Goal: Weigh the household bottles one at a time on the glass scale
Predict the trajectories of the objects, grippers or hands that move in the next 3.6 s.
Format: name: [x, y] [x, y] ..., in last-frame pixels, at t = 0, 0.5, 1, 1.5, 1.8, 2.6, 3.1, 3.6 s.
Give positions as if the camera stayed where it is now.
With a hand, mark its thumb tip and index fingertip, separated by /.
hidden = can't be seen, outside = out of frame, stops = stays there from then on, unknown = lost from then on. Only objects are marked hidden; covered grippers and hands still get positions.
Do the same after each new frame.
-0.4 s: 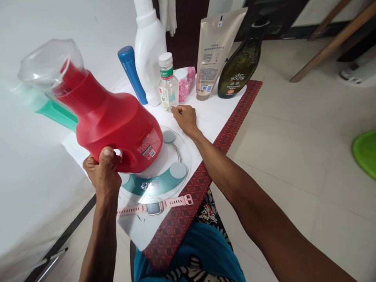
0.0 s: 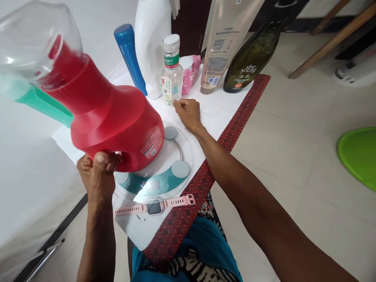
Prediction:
red detergent bottle: [106, 114] [113, 111] [113, 111] [112, 110] [78, 98] [67, 83] [65, 74] [65, 74]
left hand: [98, 149]/[104, 167] [90, 149]/[99, 162] [98, 149]/[103, 164] [101, 152]/[109, 165] [53, 114]/[75, 147] [41, 86]/[70, 95] [91, 67]/[74, 71] [125, 25]/[124, 34]

